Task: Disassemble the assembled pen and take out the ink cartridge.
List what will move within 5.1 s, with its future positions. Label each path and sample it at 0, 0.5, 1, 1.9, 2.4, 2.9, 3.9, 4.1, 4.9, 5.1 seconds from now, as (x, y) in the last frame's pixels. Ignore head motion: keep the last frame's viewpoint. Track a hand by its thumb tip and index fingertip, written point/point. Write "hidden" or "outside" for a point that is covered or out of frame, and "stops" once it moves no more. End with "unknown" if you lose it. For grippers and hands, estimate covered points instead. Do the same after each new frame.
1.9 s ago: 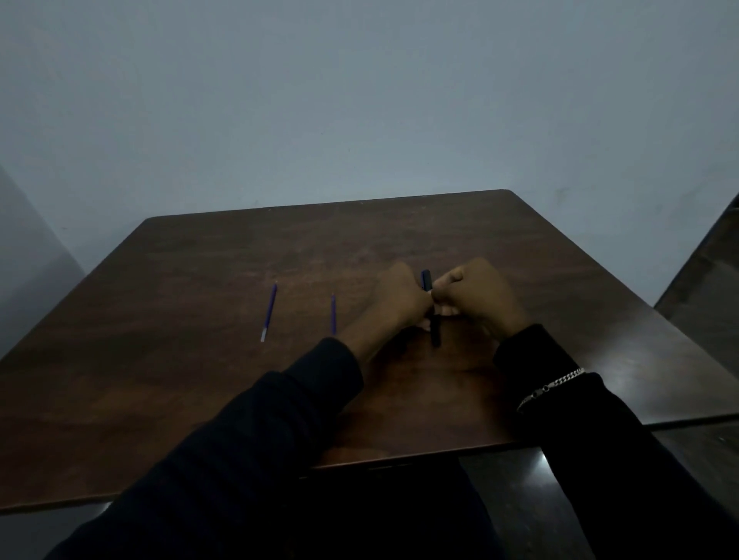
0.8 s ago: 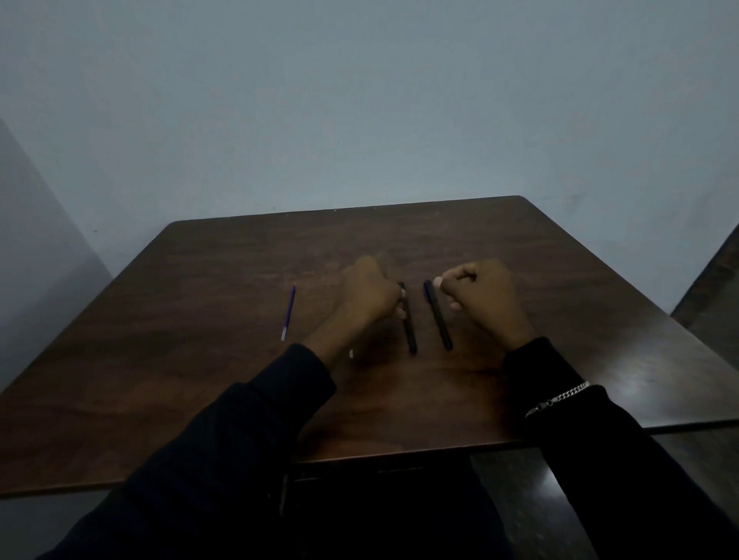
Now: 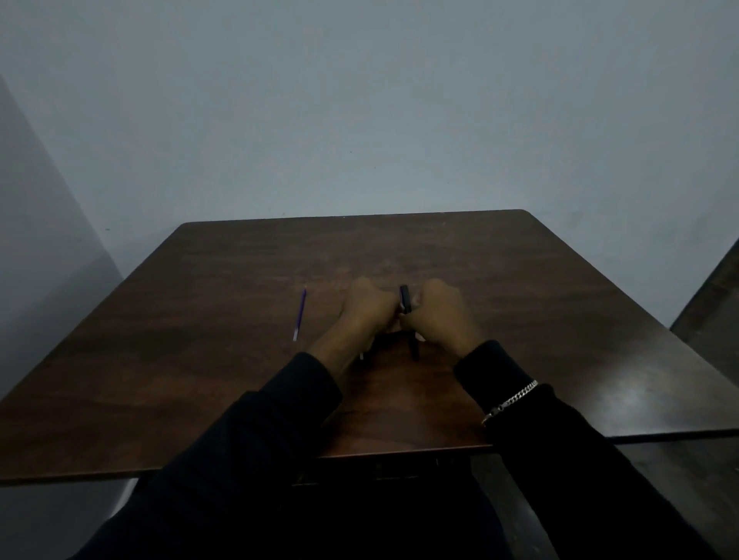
black pen barrel: (411, 328) (371, 295) (353, 294) (339, 293) (339, 294) (340, 293) (322, 278) (327, 283) (337, 300) (336, 301)
black pen cap with blue clip: (405, 298) (384, 251) (380, 266) (427, 246) (414, 290) (410, 315) (404, 318) stops
black and blue pen tip section: hidden hidden hidden (359, 274) (361, 273) (360, 272) (331, 258) (336, 263) (361, 282) (360, 287)
left hand: (397, 308)/(398, 311) (374, 275)/(377, 284) (367, 279)/(364, 303) (353, 280)/(340, 308) (354, 279)/(342, 305) (355, 279)/(343, 305) (314, 274)/(334, 289) (322, 277)/(337, 295) (343, 291)/(347, 308) (348, 293)/(350, 306)
right hand: (405, 321)/(414, 319) (395, 255)/(388, 254) (379, 267)/(370, 268) (426, 245)/(423, 231) (411, 294)/(409, 276) (404, 312)/(410, 310) (373, 295)/(379, 294) (356, 267)/(350, 283) (359, 287)/(347, 273) (351, 270)/(367, 291)

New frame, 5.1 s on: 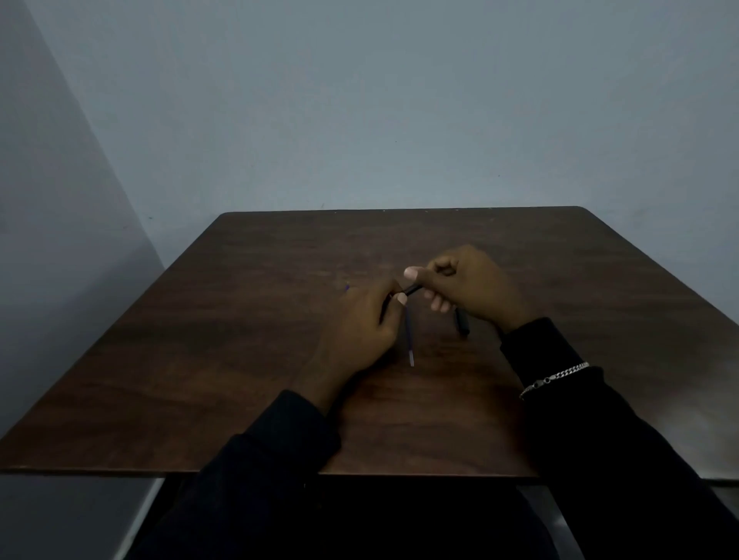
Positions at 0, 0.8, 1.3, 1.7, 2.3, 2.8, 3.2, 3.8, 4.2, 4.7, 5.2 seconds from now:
black pen barrel: (387, 301) (385, 299) (386, 299) (387, 298) (386, 297) (382, 296) (379, 296) (382, 296) (382, 296) (382, 296) (376, 290)
black and blue pen tip section: (413, 288) (421, 281) (421, 281) (422, 280) (419, 280) (429, 263) (463, 244) (475, 323) (473, 324) stops
blue ink cartridge: hidden hidden hidden hidden hidden (406, 281) (410, 273) (412, 273) (413, 273) (413, 274) (405, 265)
left hand: (400, 293)/(402, 308) (401, 290)/(402, 303) (403, 289)/(402, 302) (402, 290)/(403, 301) (401, 285)/(404, 296) (394, 283)/(405, 287) (393, 280)/(401, 291) (393, 282)/(400, 292) (392, 282)/(399, 292) (394, 282)/(399, 295) (389, 276)/(394, 289)
right hand: (406, 269)/(420, 292) (417, 284)/(412, 283) (417, 288)/(408, 283) (417, 288)/(408, 284) (416, 289)/(404, 268) (421, 274)/(415, 254) (455, 245)/(459, 231) (474, 305)/(480, 304) (477, 303)/(483, 305) (480, 306)/(486, 316) (424, 263)/(424, 266)

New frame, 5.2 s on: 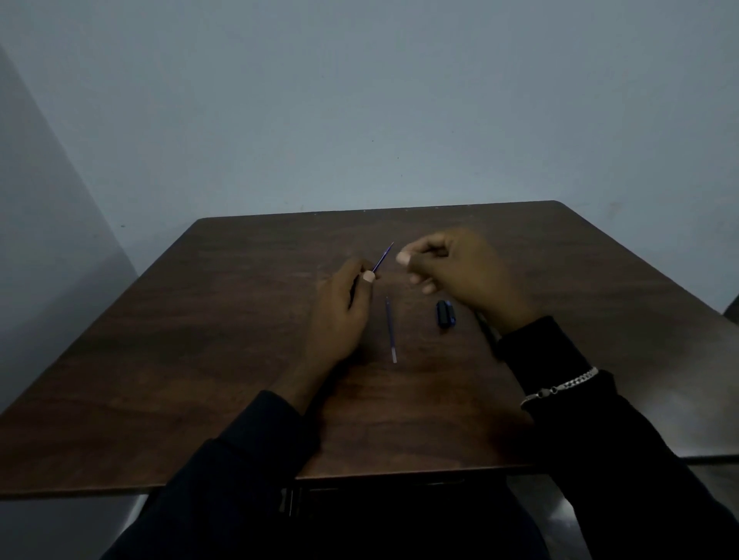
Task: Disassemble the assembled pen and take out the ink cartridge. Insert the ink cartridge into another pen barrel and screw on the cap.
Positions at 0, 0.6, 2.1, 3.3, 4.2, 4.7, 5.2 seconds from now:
black pen barrel: (354, 286) (356, 290) (279, 277) (302, 281) (343, 297) (340, 297) (347, 302)
blue ink cartridge: (390, 330) (390, 330) (390, 330) (383, 335) (388, 245) (363, 272) (370, 281)
blue ink cartridge: (382, 259) (397, 258) (337, 314) (333, 312) hidden hidden hidden
left hand: (367, 271)/(373, 285) (367, 276)/(373, 291) (286, 263)/(300, 275) (312, 269)/(323, 290) (356, 287)/(369, 299) (354, 285)/(366, 297) (360, 291)/(369, 302)
right hand: (402, 257)/(402, 260) (415, 239)/(415, 245) (336, 291)/(343, 292) (371, 305)/(377, 310) (398, 237)/(391, 235) (382, 251)/(380, 243) (390, 264)/(388, 266)

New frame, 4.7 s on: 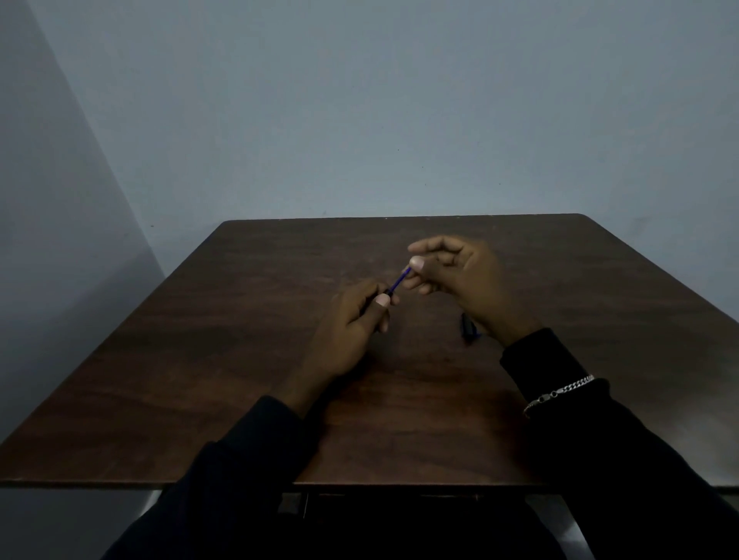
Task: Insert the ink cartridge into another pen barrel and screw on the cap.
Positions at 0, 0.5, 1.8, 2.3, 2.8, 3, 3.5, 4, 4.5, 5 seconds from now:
black and blue pen tip section: (475, 330) (475, 330) (474, 326) (472, 312) (447, 244) (442, 247) (434, 254) (425, 264) (412, 282) (407, 298)
right hand: (413, 261)/(410, 253) (418, 274)/(417, 275) (479, 311)/(487, 309) (467, 308)/(487, 313) (450, 244)/(444, 245) (444, 246)/(441, 247) (436, 251)/(433, 252) (424, 267)/(423, 256) (414, 285)/(411, 277) (405, 271)/(423, 311)

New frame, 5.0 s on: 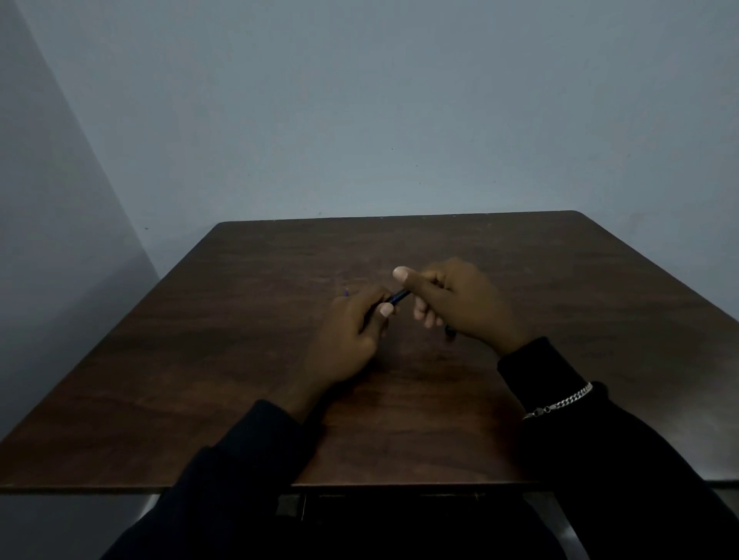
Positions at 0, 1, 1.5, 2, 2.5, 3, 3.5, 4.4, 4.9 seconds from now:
black pen cap with blue clip: (450, 331) (450, 331) (450, 331) (450, 331) (450, 331) (454, 326) (439, 294) (433, 258) (415, 274)
black and blue pen tip section: (400, 297) (398, 298) (403, 298) (402, 299) (406, 299) (401, 276) (403, 279) (407, 282) hidden
right hand: (398, 270)/(417, 310) (399, 278)/(418, 305) (400, 275)/(419, 304) (401, 276)/(421, 304) (406, 283)/(414, 296) (437, 309)/(462, 305) (432, 284)/(433, 284) (433, 254)/(436, 242) (416, 270)/(417, 257)

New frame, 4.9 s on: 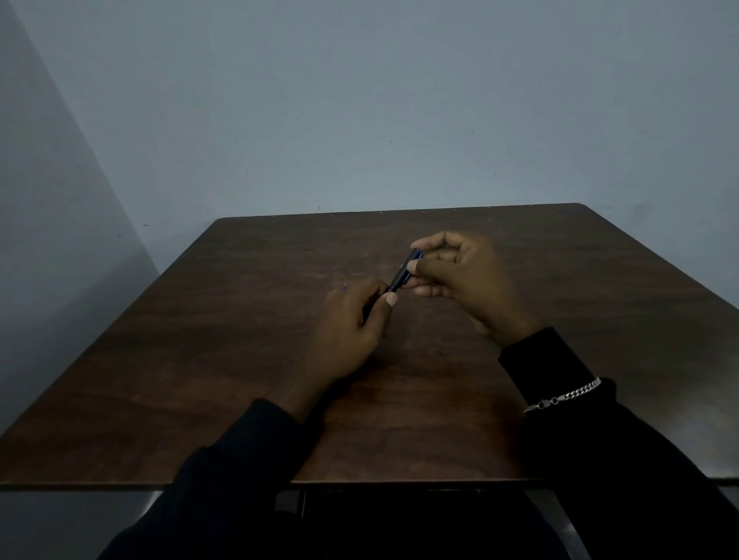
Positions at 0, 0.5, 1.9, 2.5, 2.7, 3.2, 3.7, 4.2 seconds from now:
black pen barrel: (369, 305) (369, 307) (478, 343) (478, 342) (478, 343) (482, 341) stops
black pen cap with blue clip: (408, 268) (403, 271) (464, 303) (469, 303) (471, 304) (473, 302) (474, 300) hidden
left hand: (392, 292)/(390, 311) (390, 294)/(387, 311) (480, 322)/(470, 321) (477, 314)/(471, 317) (478, 311)/(471, 317) (479, 311)/(473, 315) (477, 309)/(476, 315) (356, 278)/(348, 288)
right hand: (412, 265)/(414, 251) (408, 268)/(408, 256) (476, 304)/(465, 295) (487, 301)/(476, 291) (477, 315)/(469, 293) (481, 312)/(474, 293) (481, 289)/(475, 278) (407, 268)/(412, 275)

